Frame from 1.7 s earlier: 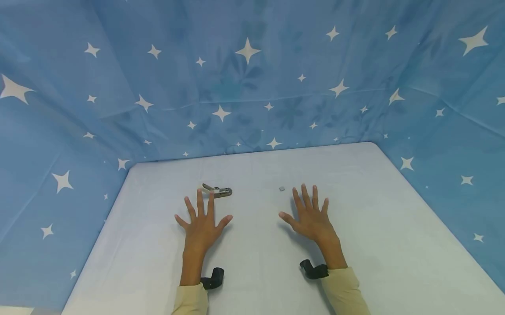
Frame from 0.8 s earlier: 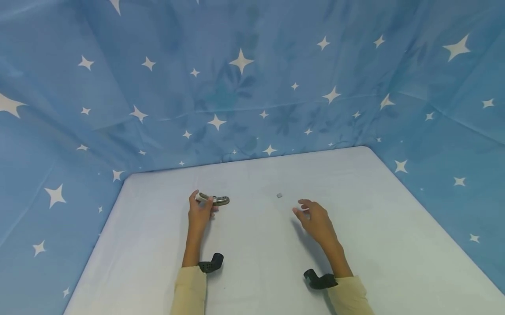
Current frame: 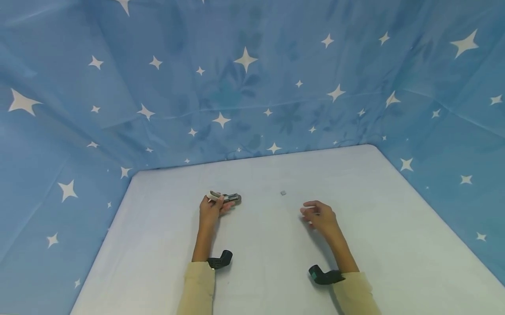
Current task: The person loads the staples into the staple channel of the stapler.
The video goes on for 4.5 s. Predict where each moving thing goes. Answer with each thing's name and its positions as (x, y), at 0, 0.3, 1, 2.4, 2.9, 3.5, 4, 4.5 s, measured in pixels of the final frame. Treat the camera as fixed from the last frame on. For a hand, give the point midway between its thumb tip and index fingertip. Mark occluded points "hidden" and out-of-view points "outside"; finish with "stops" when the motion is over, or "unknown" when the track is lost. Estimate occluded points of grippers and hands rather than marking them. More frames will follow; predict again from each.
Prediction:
small white and metal stapler: (225, 198) (234, 201) (248, 209) stops
left hand: (225, 196) (234, 199) (249, 206) stops
right hand: (307, 209) (307, 209) (304, 208) (295, 211) (294, 210) (294, 195) (290, 191) (288, 193)

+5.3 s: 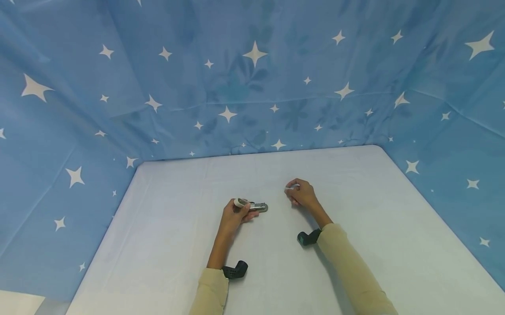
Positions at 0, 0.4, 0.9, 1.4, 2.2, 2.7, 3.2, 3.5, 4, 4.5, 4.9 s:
small strip of staples: (286, 190) (287, 190) (286, 192) (285, 195) (285, 195) (281, 199) (268, 201) (264, 202) (261, 203) stops
right hand: (290, 189) (291, 190) (292, 190) (290, 191) (290, 192) (286, 196) (272, 202) (268, 203) (265, 205) stops

